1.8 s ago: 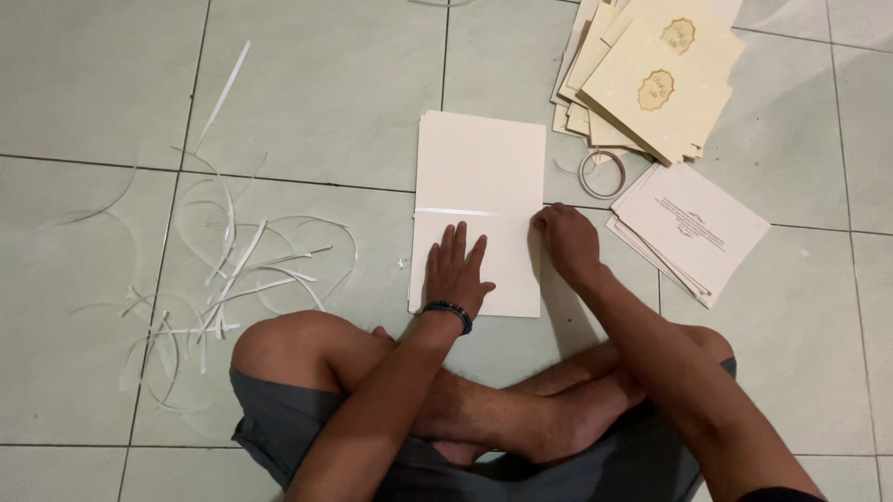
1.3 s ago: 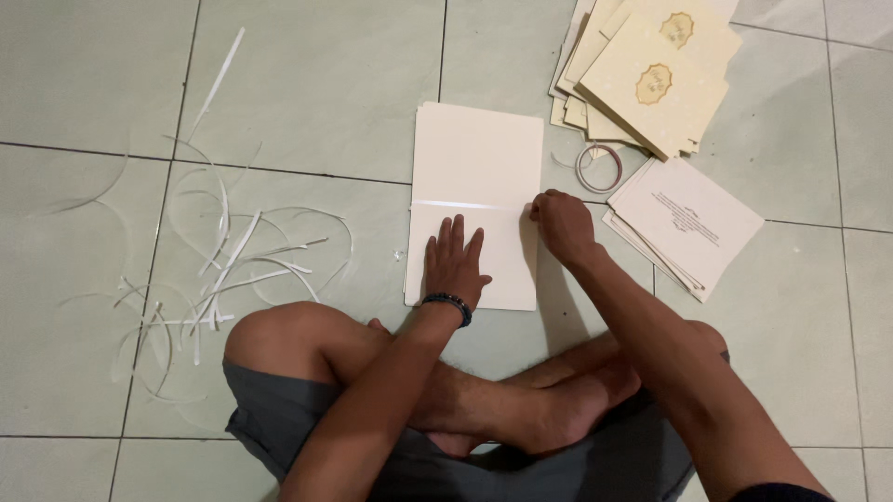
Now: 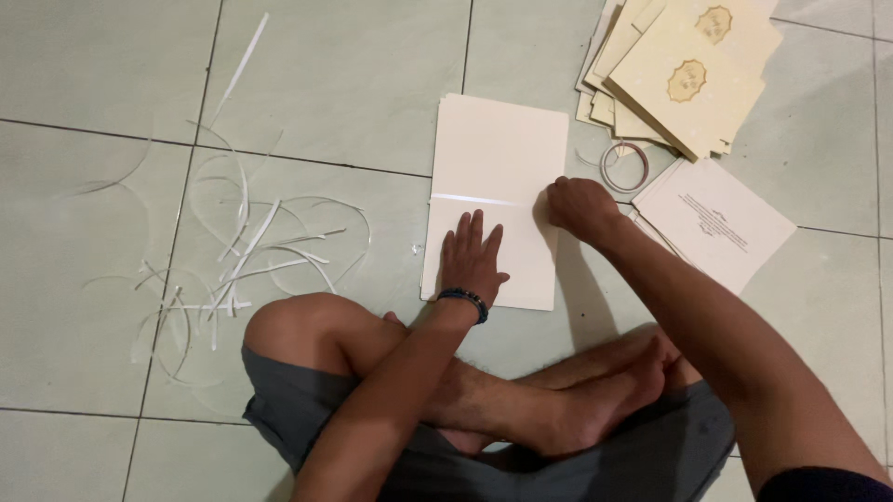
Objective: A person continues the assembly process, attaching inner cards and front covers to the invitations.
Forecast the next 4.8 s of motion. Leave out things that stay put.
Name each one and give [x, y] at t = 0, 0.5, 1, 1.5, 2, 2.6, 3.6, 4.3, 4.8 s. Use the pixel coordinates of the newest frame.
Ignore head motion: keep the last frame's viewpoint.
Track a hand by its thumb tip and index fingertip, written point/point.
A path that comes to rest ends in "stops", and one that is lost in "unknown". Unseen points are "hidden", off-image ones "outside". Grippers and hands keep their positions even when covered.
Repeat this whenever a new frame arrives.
cream invitation cover with gold emblem: [497, 202] [497, 202] [497, 202] [497, 202] [497, 202] [497, 203] [498, 214] [501, 226] [505, 244]
white tape backing strip: [490, 202] [462, 175] hidden hidden hidden hidden hidden hidden hidden
left hand: [508, 283]/[500, 236] [510, 282]/[502, 235] [498, 283]/[493, 243] [498, 268]/[489, 233] [517, 284]/[506, 234] [516, 282]/[505, 232] [526, 273]/[506, 231] unknown
right hand: [580, 217]/[573, 210] [459, 187]/[462, 179] [278, 278]/[290, 262] [705, 228]/[715, 221] [516, 178]/[533, 118] [542, 127]/[537, 110] [498, 193]/[491, 192] [481, 232]/[485, 196] [457, 249]/[467, 212]

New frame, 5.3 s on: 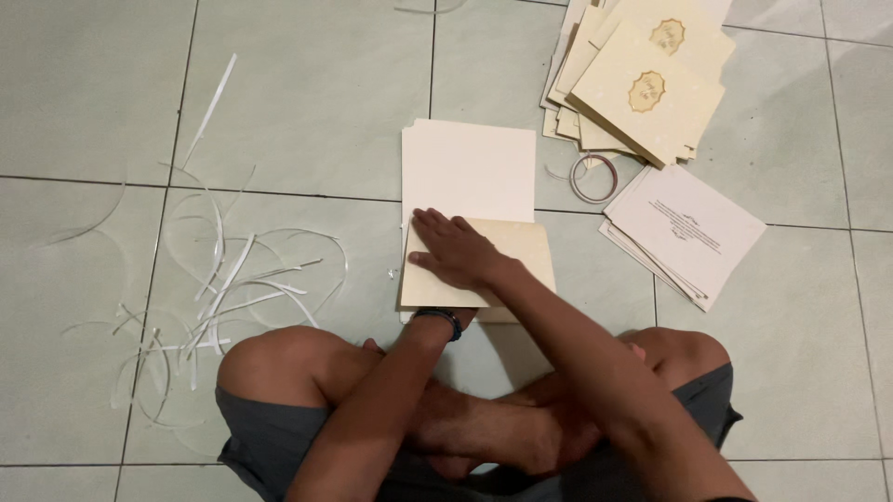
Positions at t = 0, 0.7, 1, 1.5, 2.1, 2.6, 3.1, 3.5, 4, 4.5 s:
cream invitation cover with gold emblem: [476, 264] [475, 264] [473, 264] [473, 245] [472, 226] [473, 219] [475, 209] stops
white printed inner card: [685, 227] [685, 227] [685, 227] [685, 227] [686, 236] [754, 254] [525, 264] [487, 292] [488, 289] [481, 274]
right hand: [411, 263]/[416, 230] [437, 253]/[430, 223] [425, 259]/[415, 234] [572, 233]/[562, 212] [699, 262]/[744, 283] [786, 298]/[806, 282] [571, 266]/[576, 262] [540, 257]/[537, 250] [542, 249]/[541, 245] [531, 252]/[534, 261]

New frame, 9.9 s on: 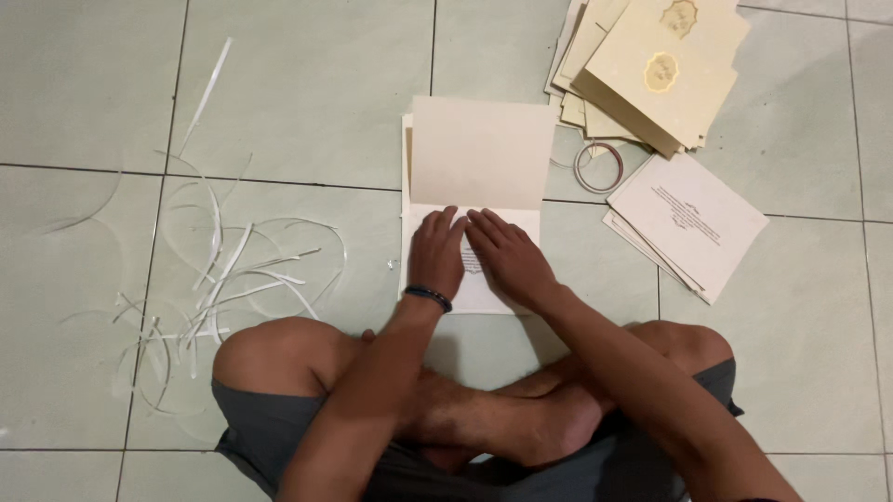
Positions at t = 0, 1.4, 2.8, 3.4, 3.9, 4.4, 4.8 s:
cream invitation cover with gold emblem: [476, 198] [470, 196] [475, 256] stops
left hand: [454, 250]/[464, 227] [482, 285]/[464, 245] [476, 293]/[469, 277] [478, 289]/[478, 262] [478, 275]/[479, 256] [464, 242]/[466, 203] [482, 260]/[464, 220]
right hand: [487, 260]/[467, 235] [550, 125]/[540, 162] [426, 250]/[430, 219] [461, 244]/[464, 214] [493, 258]/[493, 223] [482, 274]/[492, 225] [485, 272]/[499, 224]

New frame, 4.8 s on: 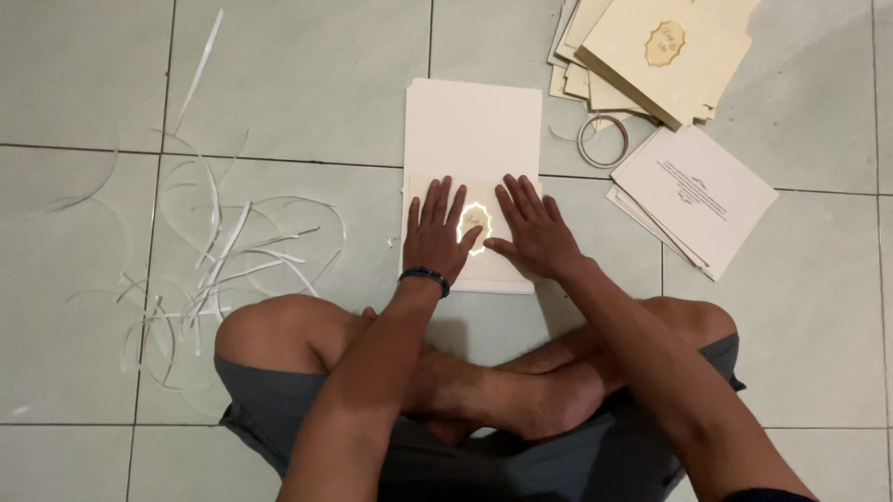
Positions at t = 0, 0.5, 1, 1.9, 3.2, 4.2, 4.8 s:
cream invitation cover with gold emblem: [472, 229] [475, 228] [460, 271] [465, 282] [468, 195] [671, 22] [671, 22]
left hand: [482, 235]/[464, 195] [444, 233]/[445, 184] [481, 236]/[483, 238] [458, 248]/[463, 246] [387, 174]/[395, 161] [421, 228]/[413, 215] [413, 223]/[394, 204]
right hand: [486, 247]/[500, 198] [522, 220]/[535, 186] [494, 247]/[491, 248] [502, 236]/[494, 233] [538, 212]/[551, 216] [536, 218]/[537, 207] [538, 205]/[537, 202]

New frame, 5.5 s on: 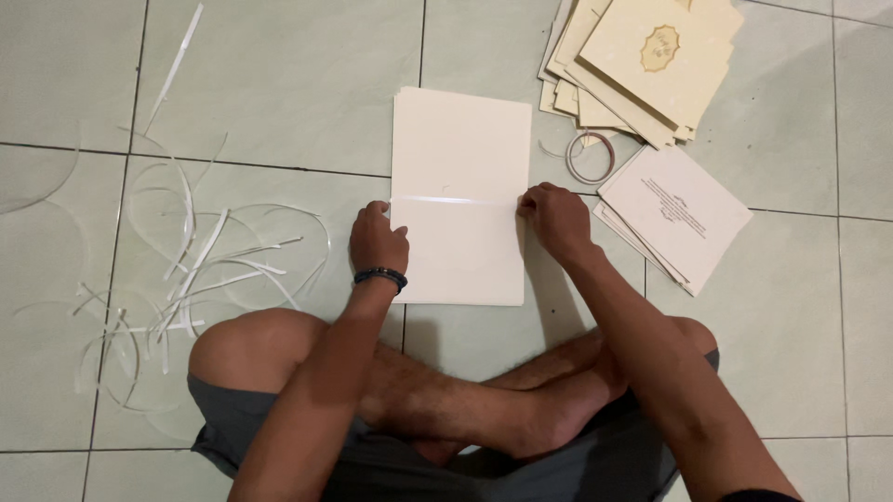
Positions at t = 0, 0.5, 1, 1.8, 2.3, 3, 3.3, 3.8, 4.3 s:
white tape backing strip: [455, 202] [457, 200] [456, 201] [457, 202] [458, 201] [433, 198] [275, 158] [248, 198] [248, 198]
left hand: [402, 236]/[385, 217] [403, 236]/[386, 218] [410, 241]/[388, 219] [411, 243]/[389, 228] [411, 242]/[389, 228] [414, 241]/[392, 229] [409, 236]/[397, 227] [451, 279]/[443, 234] [459, 286]/[451, 235]
right hand: [528, 217]/[528, 215] [529, 223]/[527, 218] [529, 217]/[529, 218] [524, 221]/[528, 220] [519, 225]/[526, 223] [456, 184]/[463, 185] [234, 197]/[221, 174] [477, 177]/[475, 147] [486, 155]/[495, 114]

